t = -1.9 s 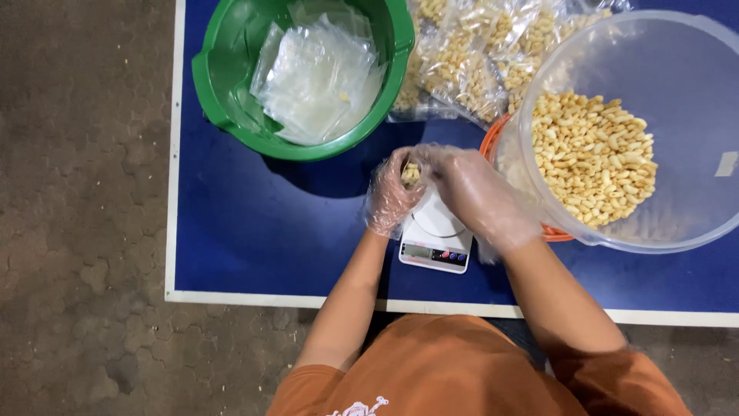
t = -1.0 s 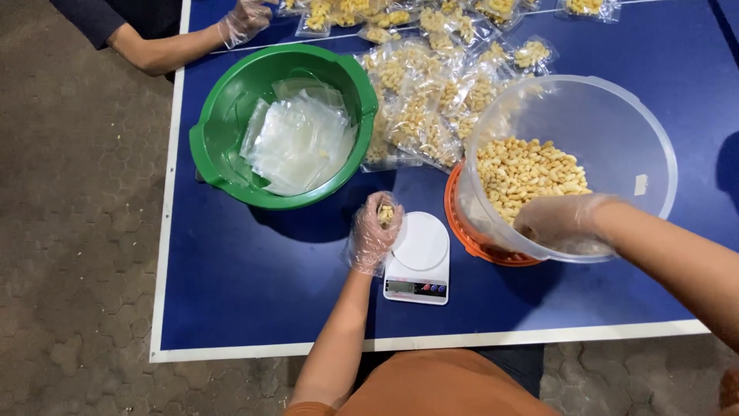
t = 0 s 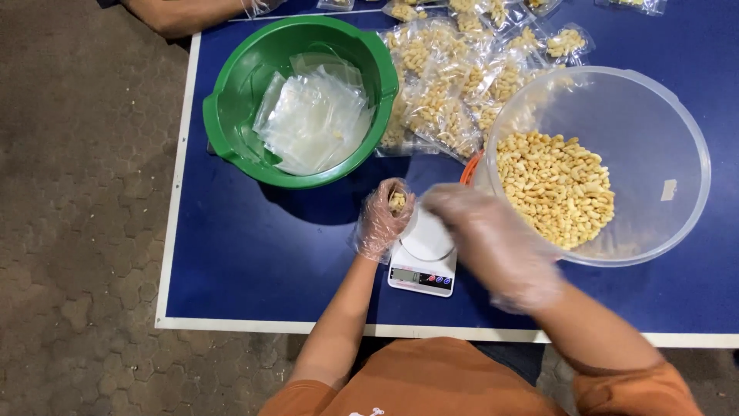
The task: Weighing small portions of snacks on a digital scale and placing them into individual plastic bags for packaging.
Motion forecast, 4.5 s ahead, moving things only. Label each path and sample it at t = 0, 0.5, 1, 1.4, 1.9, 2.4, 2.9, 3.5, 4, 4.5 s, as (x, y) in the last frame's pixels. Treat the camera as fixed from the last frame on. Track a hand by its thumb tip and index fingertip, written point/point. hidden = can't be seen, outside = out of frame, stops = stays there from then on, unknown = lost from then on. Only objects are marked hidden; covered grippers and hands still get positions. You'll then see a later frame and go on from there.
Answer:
clear plastic bag filled with snacks: (397, 203) (396, 205) (400, 204) (403, 246) (412, 244) (419, 242) (392, 217) (413, 211) stops
left hand: (411, 200)/(402, 185) (413, 209)/(404, 186) (413, 206)/(402, 182) (407, 256)/(407, 222) (420, 312)/(428, 285) (406, 240)/(398, 209) (358, 215)/(348, 197) (332, 204)/(342, 189) (342, 207)/(353, 194) (362, 221)/(363, 203)
right hand: (447, 213)/(421, 202) (399, 203)/(403, 204) (401, 208)/(396, 190) (399, 296)/(399, 261) (403, 354)/(427, 317) (437, 252)/(445, 233) (428, 229)/(429, 206) (444, 227)/(452, 198) (458, 223)/(461, 198) (450, 220)/(458, 199)

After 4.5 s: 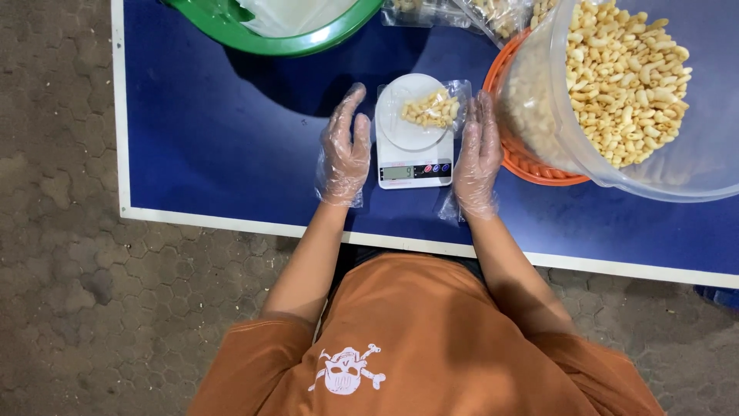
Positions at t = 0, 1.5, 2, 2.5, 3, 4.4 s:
clear plastic bag filled with snacks: (430, 109) (431, 133) (436, 158) (431, 176) (446, 198) (431, 166)
left hand: (360, 116)/(363, 92) (413, 136)/(386, 95) (445, 171)/(436, 128) (439, 165)/(436, 158) (437, 170)/(438, 165) (430, 132)/(423, 127)
right hand: (471, 125)/(486, 97) (455, 166)/(493, 127) (444, 168)/(458, 123) (431, 166)/(442, 161) (432, 172)/(445, 172) (435, 140)/(440, 125)

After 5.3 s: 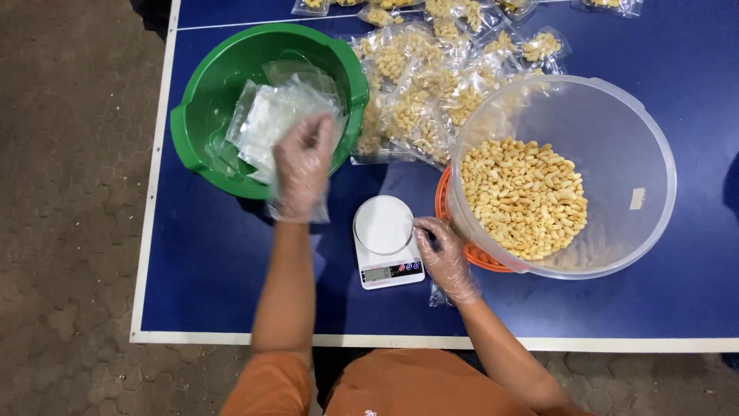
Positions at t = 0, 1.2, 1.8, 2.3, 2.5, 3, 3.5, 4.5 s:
small clear plastic bag: hidden (311, 136) (408, 239) (385, 272) (382, 312) (369, 298) (331, 248) (347, 227)
left hand: (333, 123)/(331, 110) (307, 139)/(315, 141) (401, 222)/(405, 219) (416, 309)/(396, 241) (389, 306)/(389, 266) (389, 319)/(393, 286) (338, 252)/(333, 236) (363, 224)/(353, 210)
right hand: (416, 231)/(415, 221) (415, 248)/(422, 226) (392, 268)/(443, 169) (377, 268)/(384, 259) (368, 285)/(368, 286) (375, 315)/(373, 314) (514, 225)/(499, 200) (524, 208)/(527, 216)

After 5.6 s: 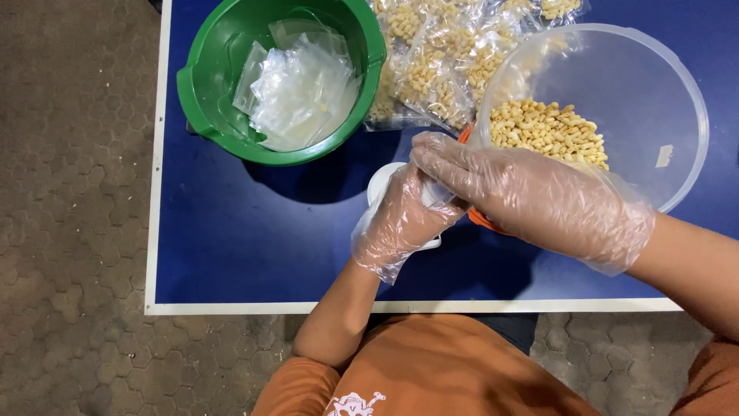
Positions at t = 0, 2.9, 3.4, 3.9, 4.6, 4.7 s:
small clear plastic bag: (434, 193) (381, 176) (382, 176) (377, 176) stops
left hand: (474, 195)/(451, 161) (394, 174)/(389, 157) (393, 172)/(389, 157) (385, 170)/(383, 161) stops

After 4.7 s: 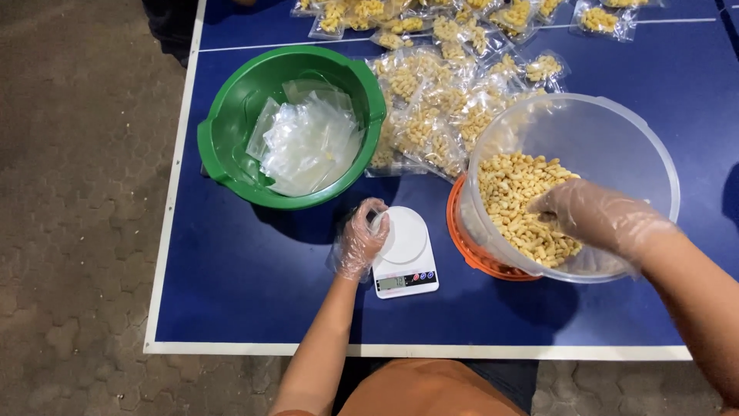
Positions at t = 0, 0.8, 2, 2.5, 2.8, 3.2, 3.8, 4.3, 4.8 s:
small clear plastic bag: (375, 220) (414, 268) (413, 315) (409, 320) (404, 308) (386, 275) (355, 260) (364, 250) (368, 238)
left hand: (383, 217)/(382, 207) (436, 271)/(431, 257) (432, 329)/(431, 313) (423, 336)/(437, 319) (420, 321)/(431, 295) (402, 293)/(390, 251) (375, 250)/(354, 237) (385, 255)/(357, 218) (382, 237)/(367, 217)
right hand: (552, 219)/(543, 240) (472, 294)/(449, 279) (420, 314)/(418, 327) (409, 315)/(402, 319) (409, 308)/(394, 304) (388, 335)/(404, 259) (406, 318)/(403, 296) (532, 235)/(515, 220) (551, 260)/(546, 271)

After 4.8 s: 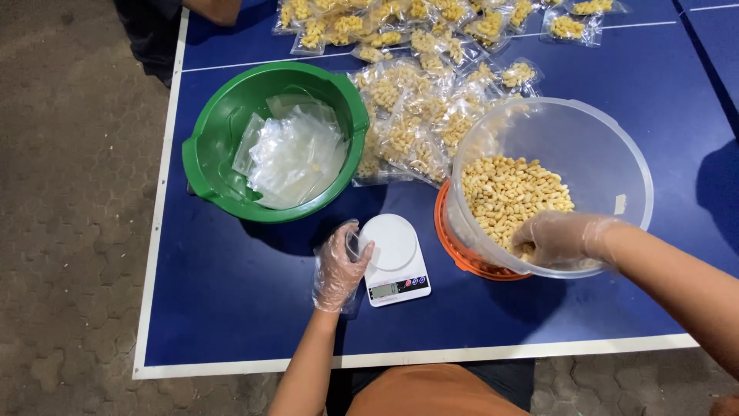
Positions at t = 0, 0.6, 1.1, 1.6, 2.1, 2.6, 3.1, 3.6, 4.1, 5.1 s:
small clear plastic bag: (357, 245) (351, 239) (387, 235) (417, 251) (411, 261) (412, 266) (389, 248) (394, 247) (407, 245) (430, 276)
left hand: (371, 243)/(355, 224) (364, 227)/(353, 218) (413, 226)/(402, 217) (450, 256)/(435, 223) (455, 264)/(439, 252) (447, 276)/(436, 248) (405, 255)/(397, 234) (415, 253)/(407, 232) (432, 255)/(428, 231) (464, 293)/(452, 266)
right hand: (535, 255)/(532, 266) (535, 216)/(523, 216) (496, 192)/(479, 183) (438, 258)/(411, 238) (422, 257)/(397, 248) (421, 275)/(394, 238) (499, 248)/(489, 235) (500, 254)/(490, 249) (497, 212)/(487, 210) (452, 278)/(440, 271)

